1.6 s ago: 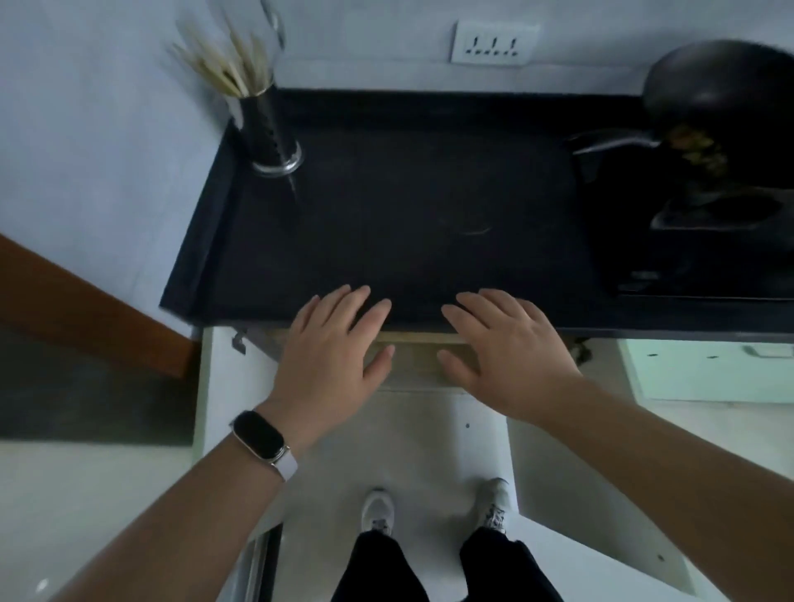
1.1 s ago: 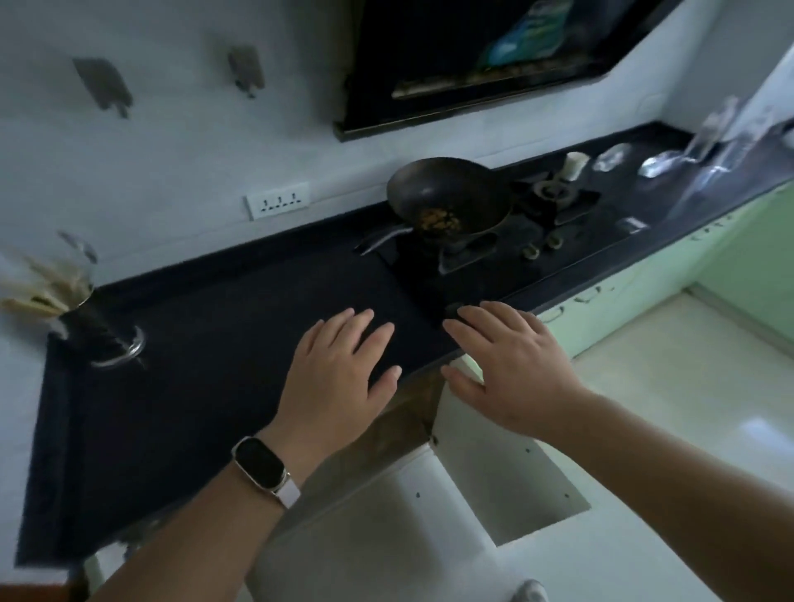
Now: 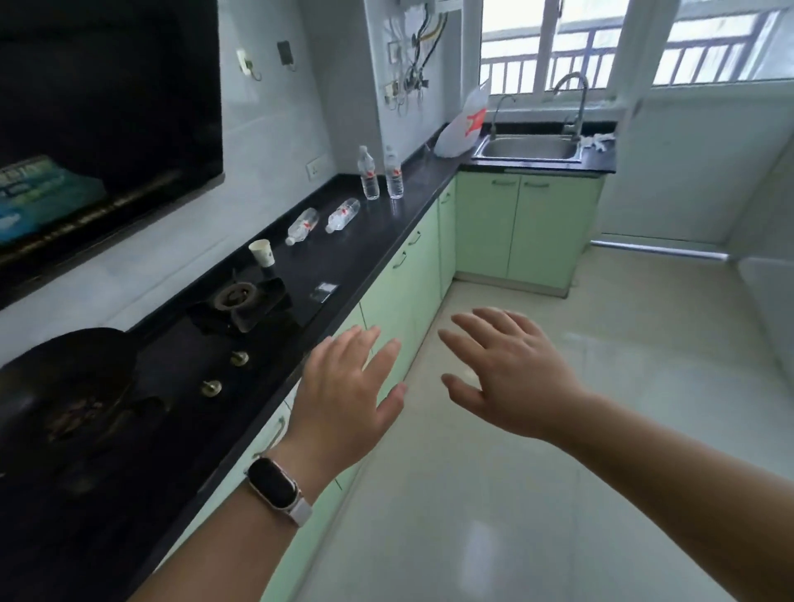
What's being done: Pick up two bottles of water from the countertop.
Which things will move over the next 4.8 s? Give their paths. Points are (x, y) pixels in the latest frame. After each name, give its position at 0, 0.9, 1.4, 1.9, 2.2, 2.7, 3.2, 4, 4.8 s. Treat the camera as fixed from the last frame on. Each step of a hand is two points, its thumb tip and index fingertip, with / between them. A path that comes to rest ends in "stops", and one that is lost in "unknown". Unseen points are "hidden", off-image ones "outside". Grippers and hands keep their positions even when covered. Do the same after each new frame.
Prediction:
left hand: (396, 383)/(386, 348) (443, 213)/(442, 199) (443, 184)/(438, 176) (455, 156)/(443, 151) (428, 160)/(415, 159) (371, 170)/(361, 172) (334, 189)/(323, 188) (308, 229)/(288, 229) (307, 212)/(291, 210)
right hand: (449, 378)/(453, 339) (477, 212)/(485, 197) (477, 181)/(482, 171) (484, 151)/(480, 144) (456, 152)/(450, 147) (396, 156)/(392, 154) (357, 173)/(351, 175) (341, 210)/(326, 209) (343, 206)/(333, 202)

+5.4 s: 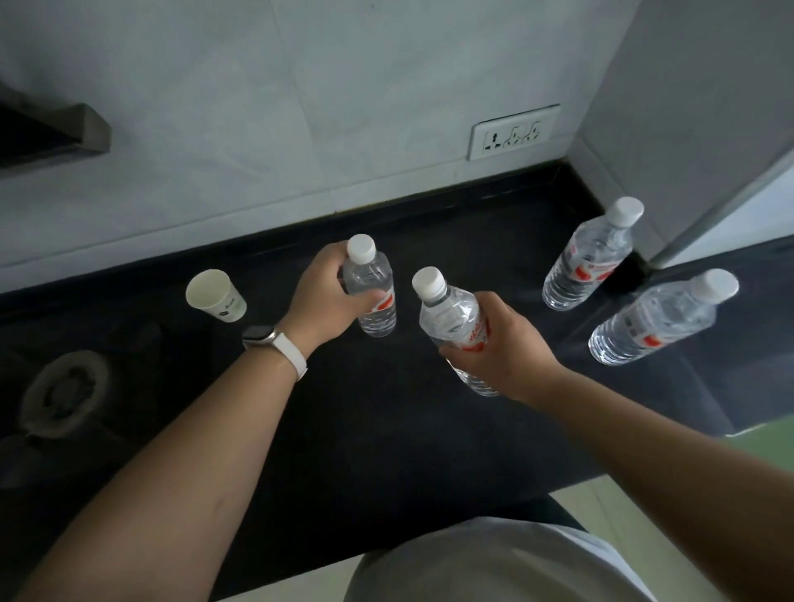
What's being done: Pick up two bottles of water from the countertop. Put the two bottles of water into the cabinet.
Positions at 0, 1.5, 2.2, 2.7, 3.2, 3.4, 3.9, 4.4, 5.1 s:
clear water bottle with red-white label: (370, 288) outside hidden hidden hidden hidden hidden hidden hidden
clear water bottle with red-white label: (458, 330) outside outside hidden hidden hidden hidden hidden hidden
left hand: (385, 294)/(368, 251) outside unknown
right hand: (442, 351)/(463, 311) outside/(537, 587) unknown

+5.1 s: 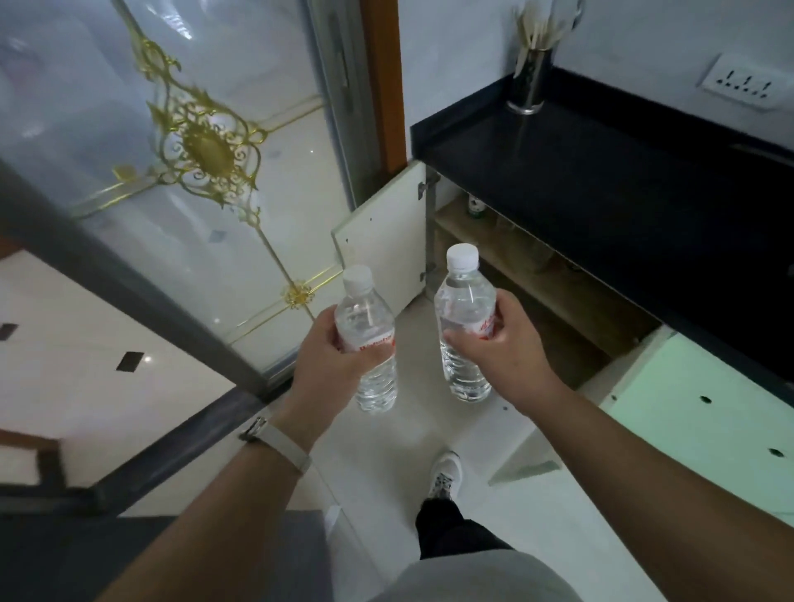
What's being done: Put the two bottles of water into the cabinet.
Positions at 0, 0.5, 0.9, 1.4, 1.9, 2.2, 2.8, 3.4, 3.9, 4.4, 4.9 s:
clear water bottle with red-white label: (368, 340) (435, 211) (442, 191) (435, 183) (459, 236) (467, 258) (474, 232) (485, 214) (486, 216) (486, 216) hidden
clear water bottle with red-white label: (466, 325) (514, 209) (505, 188) (477, 190) (491, 246) (494, 266) (501, 243) (508, 222) (507, 225) (507, 225) hidden
left hand: (389, 352)/(367, 319) (451, 229)/(429, 212) (454, 215)/(446, 198) (445, 206)/(444, 192) (465, 254)/(461, 240) (473, 270)/(469, 258) (481, 236)/(480, 221) (496, 218)/(492, 200) (485, 229)/(484, 211) (468, 255)/(472, 243) (452, 235)/(458, 228)
right hand: (447, 332)/(470, 300) (491, 231)/(521, 210) (491, 212)/(522, 200) (469, 211)/(495, 208) (480, 260)/(501, 256) (486, 275)/(503, 269) (502, 242)/(517, 234) (507, 218)/(527, 210) (504, 235)/(524, 224) (485, 268)/(499, 266) (482, 237)/(495, 240)

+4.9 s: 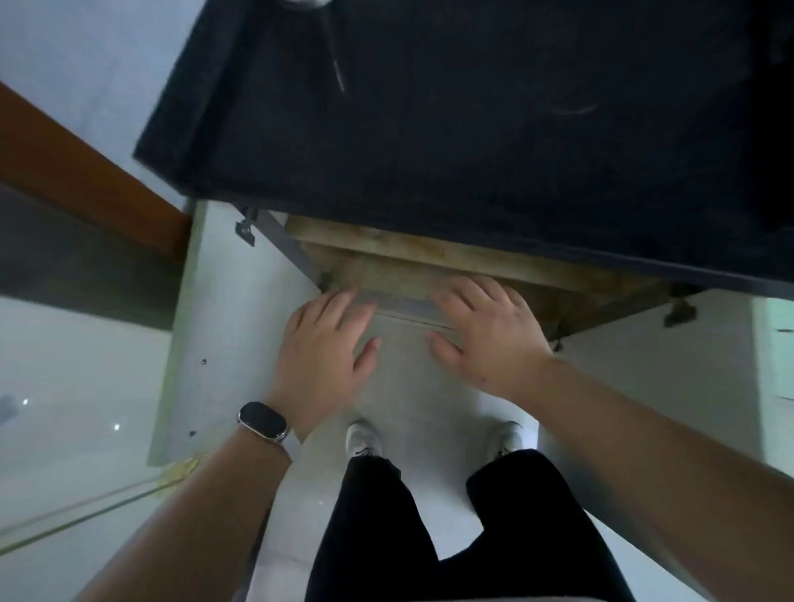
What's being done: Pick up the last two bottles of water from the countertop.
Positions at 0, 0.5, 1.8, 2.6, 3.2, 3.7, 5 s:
left hand: (371, 338)/(365, 307) (432, 308)/(441, 230) unknown
right hand: (432, 331)/(442, 300) (573, 354)/(607, 254) unknown

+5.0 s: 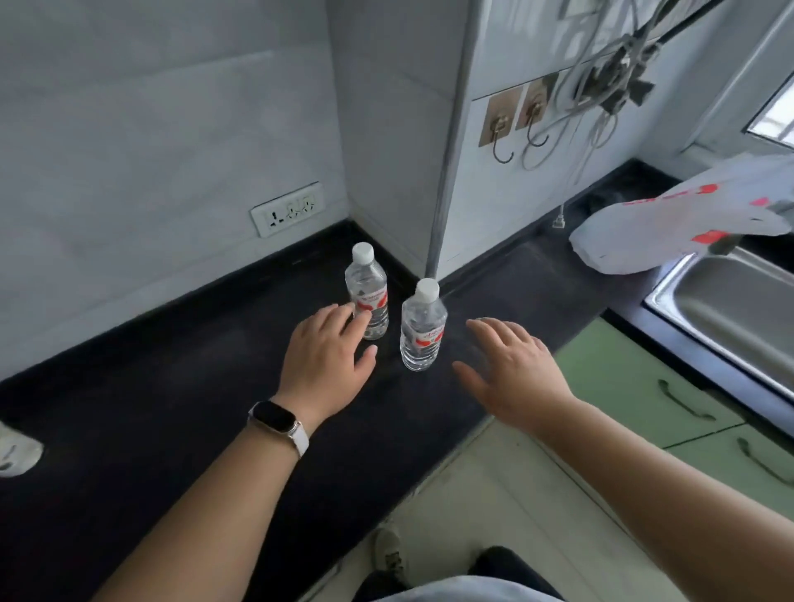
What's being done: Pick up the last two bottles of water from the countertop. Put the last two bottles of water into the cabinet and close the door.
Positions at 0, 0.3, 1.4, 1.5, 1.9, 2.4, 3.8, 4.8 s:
clear water bottle with red-white label: (367, 292) (367, 292) (346, 312) (335, 327) (265, 482) hidden hidden hidden
clear water bottle with red-white label: (423, 326) (423, 326) (417, 298) (405, 300) (333, 400) outside hidden hidden
left hand: (368, 348)/(358, 320) (372, 315)/(345, 291) (372, 312)/(330, 301) (364, 328)/(320, 316) (309, 469)/(244, 468) unknown
right hand: (454, 364)/(469, 326) (428, 344)/(453, 309) (415, 317)/(412, 287) (405, 321)/(401, 290) (340, 437)/(322, 387) outside unknown

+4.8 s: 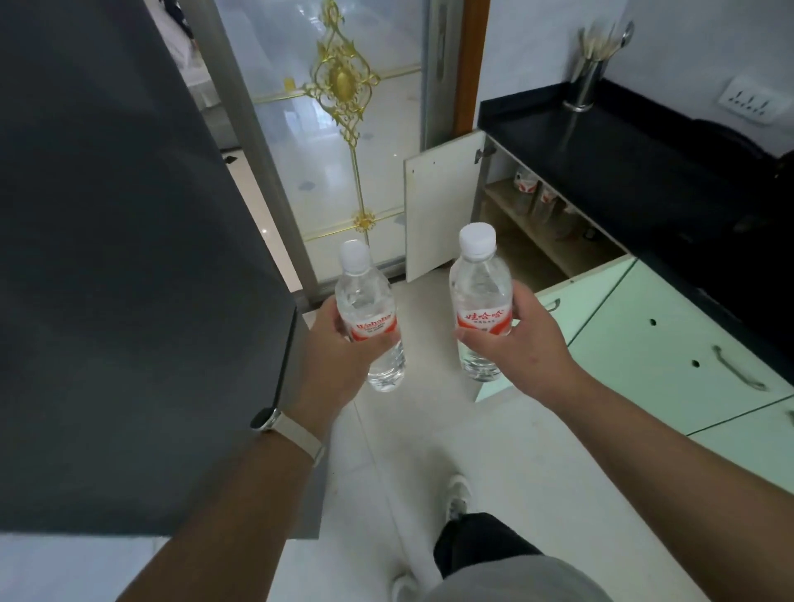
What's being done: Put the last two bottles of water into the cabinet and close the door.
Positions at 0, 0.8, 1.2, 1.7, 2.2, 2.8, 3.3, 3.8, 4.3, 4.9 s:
clear water bottle with red-white label: (370, 318) (448, 148) (466, 135) (474, 126) (491, 137) (504, 164) (503, 211) (512, 233) (535, 203) (579, 224)
clear water bottle with red-white label: (481, 305) (509, 156) (516, 139) (509, 125) (524, 146) (534, 176) (524, 225) (530, 239) (554, 218) (595, 243)
left hand: (396, 335)/(369, 299) (464, 159)/(449, 139) (475, 144)/(467, 132) (476, 132)/(477, 127) (495, 145)/(498, 134) (505, 172)/(509, 163) (503, 220)/(508, 209) (512, 241)/(519, 230) (536, 212)/(541, 199) (581, 229)/(590, 216)
right hand: (453, 330)/(480, 292) (489, 168)/(509, 153) (497, 145)/(521, 134) (490, 127)/(515, 124) (508, 146)/(532, 144) (519, 177)/(540, 175) (511, 223)/(528, 225) (518, 240)/(533, 237) (543, 216)/(560, 214) (585, 238)/(606, 239)

